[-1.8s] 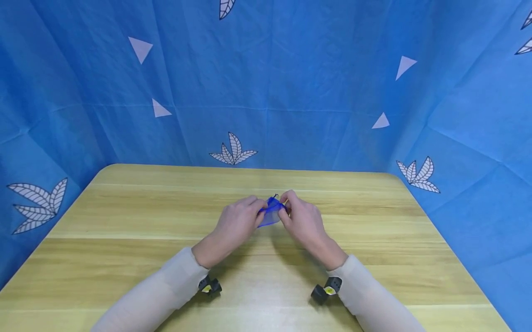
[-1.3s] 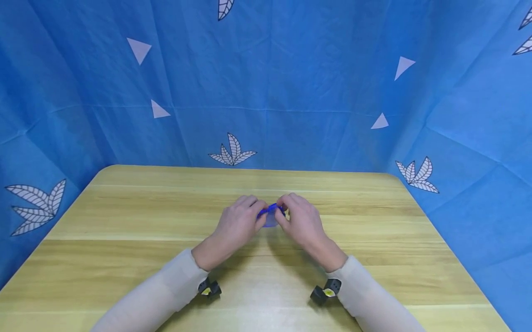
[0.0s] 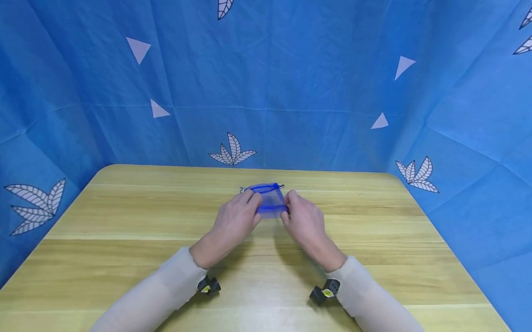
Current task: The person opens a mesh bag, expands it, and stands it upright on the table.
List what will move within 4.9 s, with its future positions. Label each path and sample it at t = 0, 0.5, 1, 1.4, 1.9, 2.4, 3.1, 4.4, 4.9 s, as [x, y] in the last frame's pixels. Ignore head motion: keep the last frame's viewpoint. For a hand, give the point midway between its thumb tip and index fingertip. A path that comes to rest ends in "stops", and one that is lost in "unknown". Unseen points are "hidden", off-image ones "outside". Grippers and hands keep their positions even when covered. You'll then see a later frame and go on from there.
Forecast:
blue mesh drawstring bag: [270, 200] [268, 207] [267, 216] [266, 213] [269, 224] [269, 223] [269, 222] [269, 207] [269, 201]
right hand: [288, 206] [280, 210] [274, 209] [274, 213] [272, 212] [276, 212] stops

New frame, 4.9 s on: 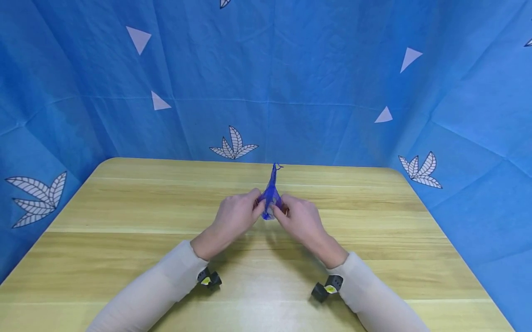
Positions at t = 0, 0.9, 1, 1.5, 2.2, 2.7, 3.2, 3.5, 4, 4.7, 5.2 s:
blue mesh drawstring bag: [271, 196] [273, 194] [272, 193] [273, 196] [273, 193] [273, 201] [271, 207] [271, 209] [272, 213] [272, 216] [274, 204]
right hand: [279, 210] [281, 211] [282, 211] [281, 213] [280, 207] [282, 206] [282, 208] [280, 204] [281, 206] [278, 207] [288, 200]

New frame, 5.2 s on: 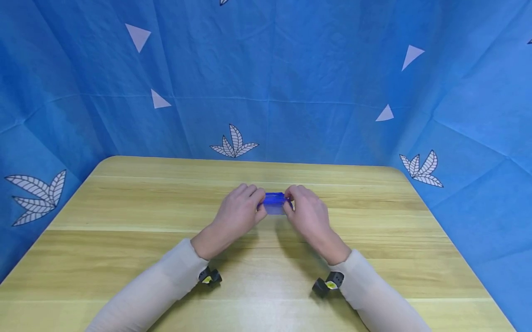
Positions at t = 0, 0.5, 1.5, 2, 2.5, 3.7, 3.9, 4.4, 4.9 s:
blue mesh drawstring bag: [274, 203] [271, 205] [269, 216] [270, 200] [268, 196] [272, 198] [272, 200] stops
right hand: [288, 199] [282, 200] [278, 201] [279, 203] [281, 207] [284, 200] [284, 203] [288, 201] [283, 199]

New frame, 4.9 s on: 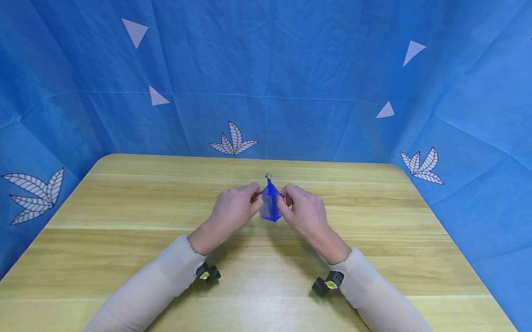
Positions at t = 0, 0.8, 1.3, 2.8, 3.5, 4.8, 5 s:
blue mesh drawstring bag: [270, 202] [271, 189] [269, 187] [277, 185] [279, 188] [282, 191] [282, 196]
left hand: [260, 198] [257, 180] [254, 177] [260, 192] stops
right hand: [283, 197] [286, 189] [289, 180] [297, 181] [300, 183] [299, 188] [297, 189]

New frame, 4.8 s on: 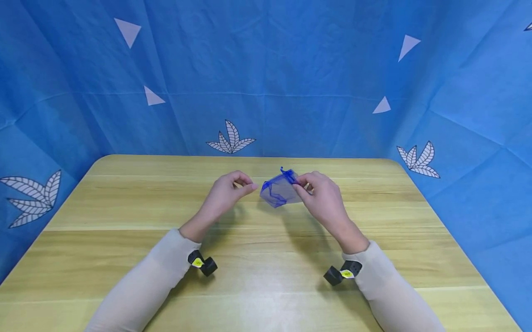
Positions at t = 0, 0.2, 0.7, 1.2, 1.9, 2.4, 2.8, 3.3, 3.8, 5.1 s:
blue mesh drawstring bag: [280, 189] [279, 193] [277, 197] [277, 209] [276, 216] [276, 218] [279, 211] [275, 214] [274, 212] [274, 219]
left hand: [256, 186] [260, 188] [268, 192] [273, 195] [270, 203] [270, 205] [271, 208] [273, 213] [272, 214] [272, 218]
right hand: [296, 186] [295, 186] [288, 190] [281, 195] [280, 195] [281, 202] [285, 191] [287, 197] [279, 200] [279, 191]

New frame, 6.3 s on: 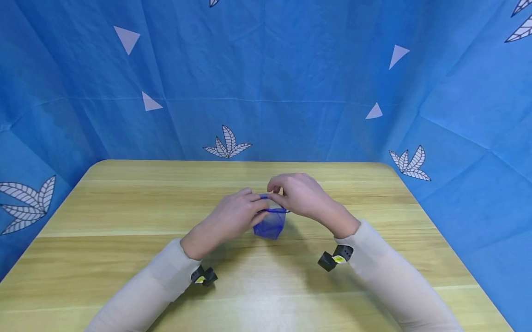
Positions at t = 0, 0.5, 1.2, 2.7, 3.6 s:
blue mesh drawstring bag: [270, 220] [269, 220] [267, 221] [268, 210] [267, 211]
left hand: [269, 212] [270, 211] [270, 212] [258, 196] [255, 195]
right hand: [270, 195] [276, 204] [280, 209] [282, 194] [285, 195]

